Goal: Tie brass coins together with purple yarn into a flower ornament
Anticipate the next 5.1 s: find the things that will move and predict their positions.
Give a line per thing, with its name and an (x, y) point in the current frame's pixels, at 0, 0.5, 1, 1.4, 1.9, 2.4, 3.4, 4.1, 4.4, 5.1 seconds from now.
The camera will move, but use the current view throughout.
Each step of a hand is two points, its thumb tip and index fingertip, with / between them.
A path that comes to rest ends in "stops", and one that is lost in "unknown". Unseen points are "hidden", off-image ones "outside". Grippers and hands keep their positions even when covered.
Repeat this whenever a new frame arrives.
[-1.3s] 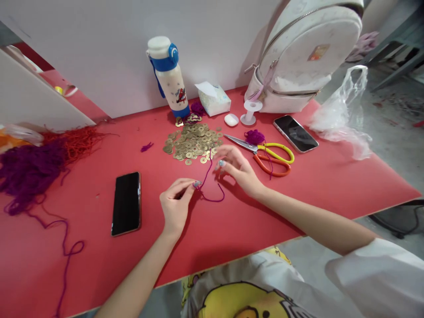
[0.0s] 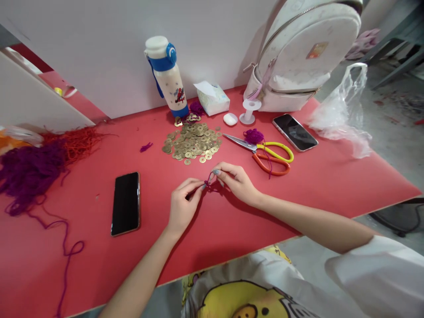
left hand: (203, 186)/(208, 187) (203, 186)/(207, 188) (203, 187)/(209, 189) (204, 189)/(210, 190) (202, 187)/(207, 188) (203, 186)/(208, 186) (200, 183)/(202, 183) (208, 192)/(208, 193) (204, 187)/(204, 186) (207, 189)/(200, 195)
right hand: (215, 169)/(212, 180) (217, 180)/(216, 194) (208, 186)/(206, 186) (207, 187)/(208, 185) (211, 176)/(211, 177) (218, 168)/(226, 182) (207, 182)/(206, 180) (206, 192)/(205, 195) (203, 193)/(201, 183) (216, 170)/(221, 183)

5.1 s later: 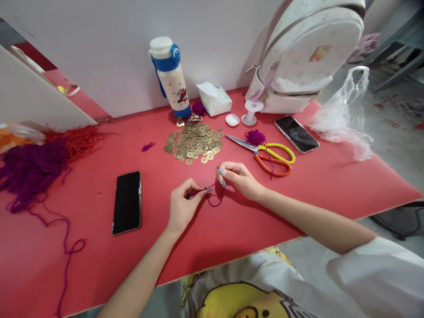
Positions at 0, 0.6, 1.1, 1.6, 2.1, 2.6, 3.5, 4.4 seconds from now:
purple yarn strand with brass coins: (209, 190) (209, 186) (207, 184) (205, 187) (206, 187) (211, 193) (215, 196) (200, 183)
left hand: (209, 189)/(201, 195) (207, 189)/(208, 186) (204, 186)/(204, 190) (203, 185)/(202, 191) (206, 188)/(206, 192) (210, 193)/(211, 197) (212, 196)/(213, 200) (197, 182)/(198, 184)
right hand: (219, 170)/(223, 183) (221, 160)/(221, 167) (203, 196)/(205, 193) (204, 188)/(212, 188) (206, 190)/(209, 189) (210, 185)/(211, 190) (215, 175)/(221, 186) (201, 204)/(200, 188)

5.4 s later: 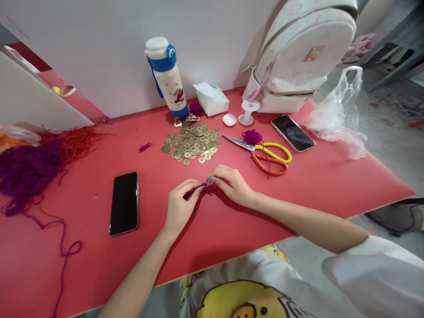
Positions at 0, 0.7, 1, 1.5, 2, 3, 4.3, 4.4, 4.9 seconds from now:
left hand: (201, 187)/(207, 187) (203, 186)/(205, 190) (204, 188)/(208, 188) (202, 187)/(206, 189) (204, 189)/(207, 192) (202, 188)/(205, 188) (202, 188)/(199, 186) (202, 187)/(198, 186) (205, 188)/(207, 186)
right hand: (211, 177)/(209, 185) (210, 185)/(209, 191) (210, 175)/(210, 185) (208, 181)/(207, 182) (206, 190)/(208, 188) (226, 157)/(232, 171) (203, 193)/(204, 186) (209, 178)/(211, 189) (218, 164)/(218, 177)

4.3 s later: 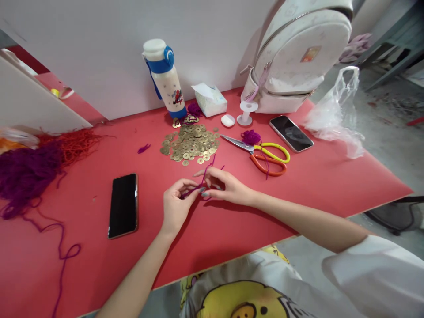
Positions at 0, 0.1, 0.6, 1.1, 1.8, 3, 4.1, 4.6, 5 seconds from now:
purple yarn strand with brass coins: (201, 186) (205, 189) (207, 185) (202, 187) (200, 186) (203, 186) (201, 186) (208, 194) (199, 190)
left hand: (201, 189)/(198, 187) (201, 188)/(197, 187) (204, 189)/(206, 187) (196, 183)/(197, 182) (196, 182)/(195, 183) (199, 185)/(200, 192) (196, 185)/(197, 187) (207, 195)/(208, 198) (195, 188)/(198, 193)
right hand: (201, 194)/(203, 187) (208, 180)/(210, 190) (216, 165)/(217, 178) (203, 183)/(209, 187) (210, 181)/(209, 181) (213, 172)/(221, 181) (210, 175)/(209, 176) (206, 187)/(205, 193) (204, 191)/(204, 198)

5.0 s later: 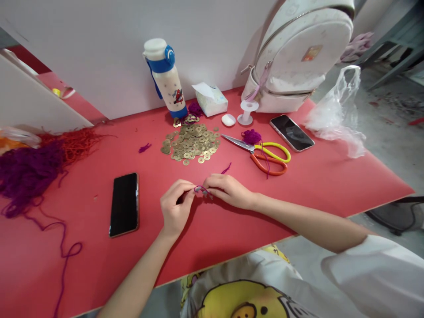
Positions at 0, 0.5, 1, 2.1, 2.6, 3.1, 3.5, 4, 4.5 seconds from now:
purple yarn strand with brass coins: (199, 189) (211, 198) (196, 186) (208, 184) (207, 187) (206, 189) (206, 192) (206, 187) (208, 186)
left hand: (196, 188)/(199, 192) (209, 197)/(211, 201) (191, 180)/(192, 183) (203, 186)/(207, 185) (203, 188)/(208, 188) (202, 189)/(206, 189) (203, 188)/(208, 191) (201, 187)/(206, 187) (202, 188)/(205, 188)
right hand: (205, 190)/(205, 197) (210, 174)/(221, 187) (221, 157)/(215, 167) (213, 174)/(214, 184) (212, 179)/(212, 188) (207, 185)/(206, 184) (205, 190)/(208, 188) (210, 181)/(209, 180) (221, 165)/(227, 176)

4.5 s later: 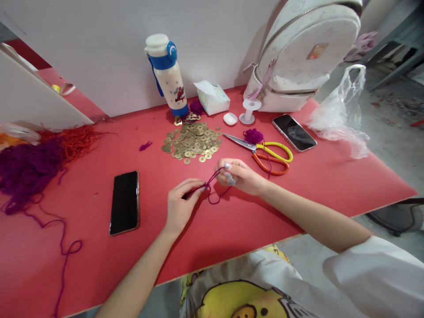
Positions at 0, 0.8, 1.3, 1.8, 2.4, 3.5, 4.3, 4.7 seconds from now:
purple yarn strand with brass coins: (209, 185) (204, 186) (206, 186) (207, 188) (205, 186) (201, 187) (209, 196) (201, 189)
left hand: (203, 187)/(206, 187) (201, 187)/(204, 187) (203, 188)/(203, 187) (205, 189)/(200, 194) (202, 186)/(201, 185) (198, 185)/(197, 187) (209, 194)/(208, 200) (198, 184)/(199, 188)
right hand: (223, 164)/(229, 175) (204, 194)/(203, 195) (204, 192)/(199, 179) (220, 168)/(219, 181) (219, 164)/(219, 164) (203, 192)/(200, 195) (208, 183)/(207, 189) (203, 191)/(207, 199)

